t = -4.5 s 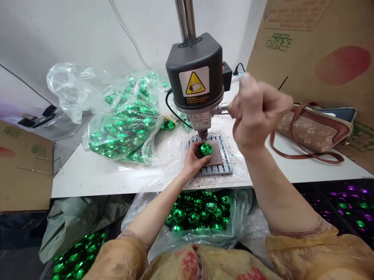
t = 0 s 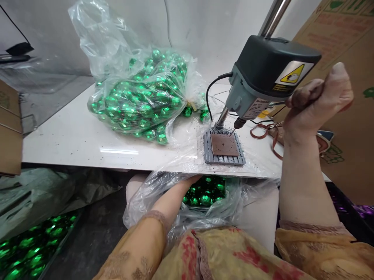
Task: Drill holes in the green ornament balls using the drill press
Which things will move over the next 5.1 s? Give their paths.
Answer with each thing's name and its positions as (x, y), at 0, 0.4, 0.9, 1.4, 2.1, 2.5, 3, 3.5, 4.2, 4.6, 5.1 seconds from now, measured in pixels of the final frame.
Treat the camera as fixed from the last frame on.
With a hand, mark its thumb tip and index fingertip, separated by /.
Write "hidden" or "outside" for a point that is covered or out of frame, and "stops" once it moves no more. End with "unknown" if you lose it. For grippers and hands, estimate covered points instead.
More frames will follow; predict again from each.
drill press feed lever: (285, 102) (288, 100) (298, 99) (298, 98) (289, 96) stops
large clear plastic bag of green balls: (140, 99) (140, 99) (140, 99) (140, 99) (144, 96) (143, 95) (144, 96) (148, 94) (149, 94) (150, 94) (153, 95)
right hand: (345, 68)/(317, 98) (356, 67)/(315, 97) (348, 55)/(311, 94) (334, 63)/(307, 99) (329, 68)/(305, 102) (323, 73)/(305, 102) (324, 72)/(304, 101) (325, 72)/(304, 102) (323, 72)/(305, 101) (322, 73)/(306, 101) (326, 71)/(306, 103)

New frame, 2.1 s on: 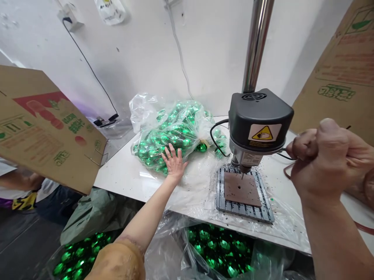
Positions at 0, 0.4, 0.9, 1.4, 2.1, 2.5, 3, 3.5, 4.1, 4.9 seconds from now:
left hand: (186, 162)/(179, 150) (181, 153)/(183, 143) (182, 151)/(183, 151) (182, 144)/(185, 147) (185, 158)/(187, 157) (182, 158)/(184, 158) (198, 192)/(209, 188) (213, 185)/(219, 177) (212, 176)/(211, 169) (205, 167)/(208, 158)
right hand: (320, 123)/(312, 157) (319, 126)/(313, 157) (321, 125)/(310, 155) (322, 125)/(313, 156) (320, 125)/(311, 155) (319, 125)/(315, 156) (322, 125)/(317, 158) (324, 124)/(315, 157) (324, 125)/(315, 157) (332, 121)/(313, 157)

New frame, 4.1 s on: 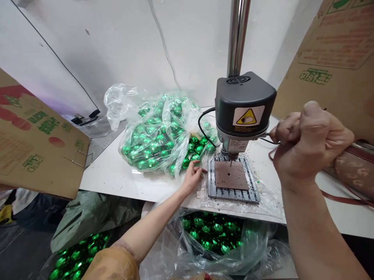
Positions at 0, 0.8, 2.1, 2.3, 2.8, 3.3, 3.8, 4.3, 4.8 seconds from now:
drill press feed lever: (269, 135) (270, 134) (274, 136) (275, 136) (276, 138) (274, 136) (276, 138) (271, 138) (270, 140)
green faceted ornament ball: hidden (195, 155) (224, 162) (228, 164) (227, 164) (230, 166) (232, 170) stops
left hand: (202, 167)/(202, 160) (195, 160)/(198, 150) (223, 160)/(220, 154) (227, 160)/(224, 157) (228, 164)/(226, 157) (232, 170)/(227, 159) (236, 176)/(231, 163) stops
right hand: (305, 109)/(296, 143) (313, 104)/(294, 142) (321, 103)/(291, 136) (319, 105)/(295, 138) (355, 114)/(299, 138) (321, 100)/(300, 137) (317, 112)/(297, 142) (299, 133)/(297, 159) (289, 145)/(296, 168)

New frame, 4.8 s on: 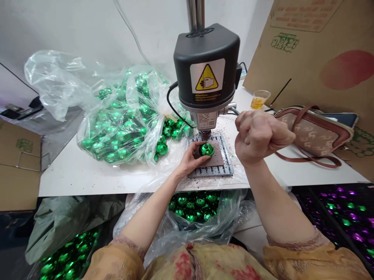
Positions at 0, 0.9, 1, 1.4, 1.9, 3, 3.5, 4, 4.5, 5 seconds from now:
drill press feed lever: (236, 113) (236, 109) (236, 108) (234, 107) (235, 104) (238, 105) (237, 109) (236, 112) (237, 107) (235, 106)
green faceted ornament ball: (207, 150) (198, 189) (198, 209) hidden hidden hidden hidden hidden hidden hidden
green faceted ornament ball: hidden hidden hidden hidden (171, 136) (206, 149) (207, 150) (208, 150) (206, 150) hidden
left hand: (210, 157)/(205, 143) (204, 196)/(200, 182) (205, 222)/(205, 204) (170, 138)/(174, 131) (173, 130)/(173, 126) (211, 157)/(204, 144) (212, 157)/(205, 144) (212, 157)/(205, 144) (210, 156)/(202, 145) (186, 173)/(188, 167)
right hand: (252, 115)/(259, 140) (273, 57)/(257, 100) (274, 56)/(256, 100) (272, 48)/(256, 102) (278, 50)/(255, 104) (282, 57)/(262, 108) (266, 101)/(259, 132) (251, 118)/(259, 140) (264, 64)/(254, 112) (276, 55)/(254, 106)

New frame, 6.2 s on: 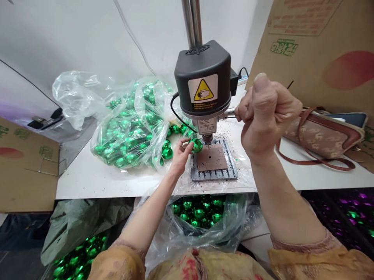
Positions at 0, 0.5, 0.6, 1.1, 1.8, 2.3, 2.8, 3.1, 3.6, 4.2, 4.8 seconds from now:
green faceted ornament ball: (196, 145) (206, 150) (209, 151) (210, 153) (210, 153) (206, 163) (198, 228) stops
green faceted ornament ball: (167, 154) (167, 154) (167, 154) (167, 154) (167, 154) (167, 154) (167, 154) (168, 152) (199, 148) (211, 153) (211, 153)
left hand: (193, 141)/(190, 140) (207, 151)/(201, 146) (211, 155)/(204, 147) (214, 158)/(208, 148) (215, 158)/(208, 148) (211, 168)/(202, 159) (176, 171)/(185, 167) (171, 154)/(173, 147) (200, 149)/(197, 141) (215, 159)/(208, 146) (215, 160)/(209, 147)
right hand: (258, 79)/(253, 118) (262, 79)/(253, 117) (259, 80)/(254, 117) (256, 98)/(257, 131) (244, 129)/(254, 148) (255, 66)/(251, 107) (261, 68)/(248, 110) (254, 72)/(248, 114) (260, 75)/(254, 114) (260, 76)/(254, 116) (256, 110)/(257, 135)

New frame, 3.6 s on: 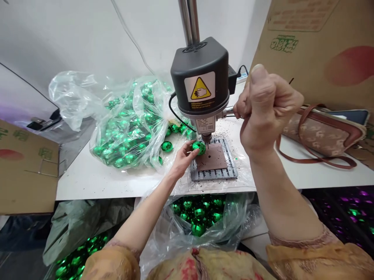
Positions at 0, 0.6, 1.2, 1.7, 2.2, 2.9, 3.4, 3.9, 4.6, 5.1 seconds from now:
green faceted ornament ball: (199, 148) (210, 153) (210, 152) (210, 152) (209, 153) hidden hidden hidden hidden hidden
green faceted ornament ball: (167, 146) (167, 146) (167, 146) (167, 146) (167, 146) (167, 146) (167, 146) (165, 143) (201, 147) (209, 151)
left hand: (199, 148)/(196, 141) (214, 159)/(208, 146) (214, 159)/(208, 146) (214, 159)/(208, 146) (215, 158)/(208, 146) (205, 233)/(208, 210) (222, 232)/(225, 226) (173, 140)/(171, 141) (203, 148)/(196, 144) (213, 158)/(206, 147)
right hand: (258, 72)/(253, 113) (258, 72)/(253, 115) (255, 109)/(256, 134) (246, 122)/(258, 142) (253, 87)/(250, 126) (261, 69)/(246, 111) (258, 73)/(249, 113) (257, 71)/(250, 115) (258, 72)/(252, 117) (258, 75)/(252, 117)

